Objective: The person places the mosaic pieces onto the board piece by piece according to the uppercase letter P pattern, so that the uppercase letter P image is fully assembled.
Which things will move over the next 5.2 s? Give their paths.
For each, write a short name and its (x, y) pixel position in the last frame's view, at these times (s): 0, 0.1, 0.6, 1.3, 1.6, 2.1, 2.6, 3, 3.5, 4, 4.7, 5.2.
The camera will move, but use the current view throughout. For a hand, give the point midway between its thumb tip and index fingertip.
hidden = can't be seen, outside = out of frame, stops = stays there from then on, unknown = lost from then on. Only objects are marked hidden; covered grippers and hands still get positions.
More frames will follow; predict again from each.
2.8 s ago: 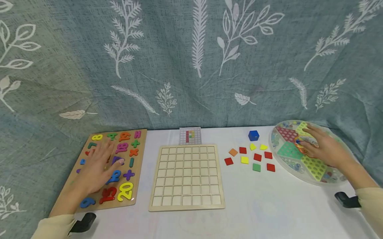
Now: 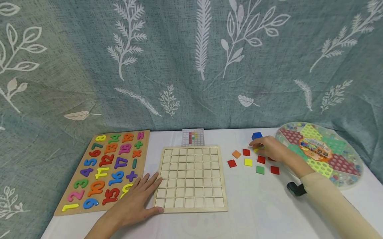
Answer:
yellow mosaic tile: (256, 150) (256, 151) (257, 151) (257, 151) (256, 150) (256, 149) (257, 147) (250, 144) (238, 143) (227, 149) (214, 153) (204, 156)
right hand: (243, 149) (243, 149) (244, 149) (244, 150) (243, 150) (243, 149) (243, 146) (238, 143) (228, 142) (216, 146) (204, 149) (194, 152)

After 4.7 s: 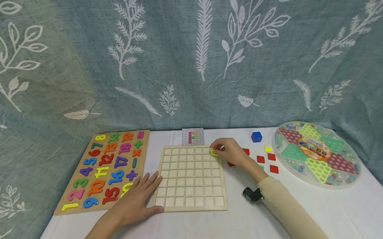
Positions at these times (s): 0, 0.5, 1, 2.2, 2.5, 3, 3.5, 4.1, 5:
yellow mosaic tile: (214, 153) (204, 155) (198, 157) stops
right hand: (204, 149) (194, 151) (188, 154) (192, 154) (205, 153) (222, 152) (223, 154) (224, 152) (225, 152)

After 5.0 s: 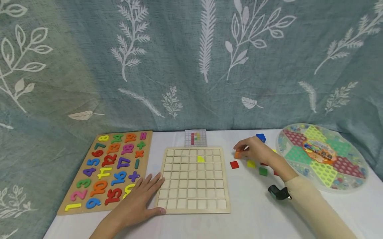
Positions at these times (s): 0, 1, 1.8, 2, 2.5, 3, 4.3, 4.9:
orange mosaic tile: (238, 155) (224, 153) (203, 154) (197, 156) (193, 159) stops
right hand: (228, 152) (214, 150) (193, 152) (187, 154) (183, 155) (183, 155) (209, 149) (232, 149)

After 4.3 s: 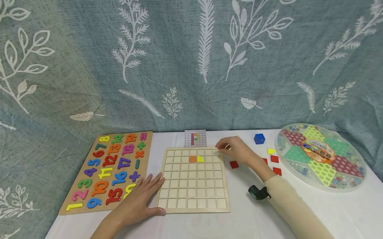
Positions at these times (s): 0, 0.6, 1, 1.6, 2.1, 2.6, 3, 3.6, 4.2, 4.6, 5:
red mosaic tile: (248, 154) (248, 154) (248, 153) (249, 154) (239, 150) (229, 151) (221, 153) (202, 154) (186, 156) (185, 160) (184, 159)
right hand: (209, 149) (232, 149) (237, 153) (237, 150) (228, 146) (218, 147) (211, 147) (192, 150) (176, 152) (175, 154) (175, 156)

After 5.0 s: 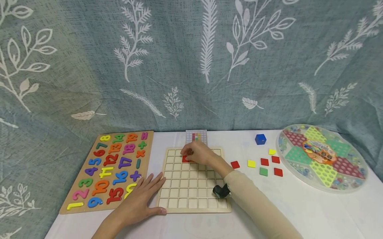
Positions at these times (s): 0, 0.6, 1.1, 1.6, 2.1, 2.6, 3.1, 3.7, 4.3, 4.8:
red mosaic tile: (235, 165) (235, 165) (235, 165) (235, 163) (236, 164) (233, 164) (215, 161) (194, 163) (186, 164) (185, 167)
right hand: (176, 155) (188, 151) (210, 154) (221, 161) (223, 161) (222, 159) (204, 157) (183, 159) (174, 159) (174, 161)

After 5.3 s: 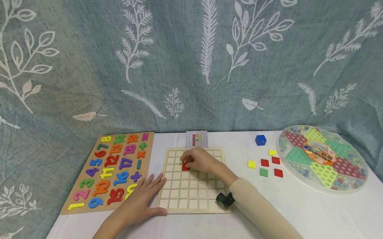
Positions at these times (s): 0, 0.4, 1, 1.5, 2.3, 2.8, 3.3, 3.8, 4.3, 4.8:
red mosaic tile: (264, 163) (264, 163) (264, 163) (264, 163) (263, 163) (263, 163) (246, 157) (225, 159) (209, 164) (192, 167)
right hand: (176, 162) (184, 159) (222, 155) (249, 158) (250, 160) (251, 157) (236, 153) (215, 155) (199, 159) (182, 163)

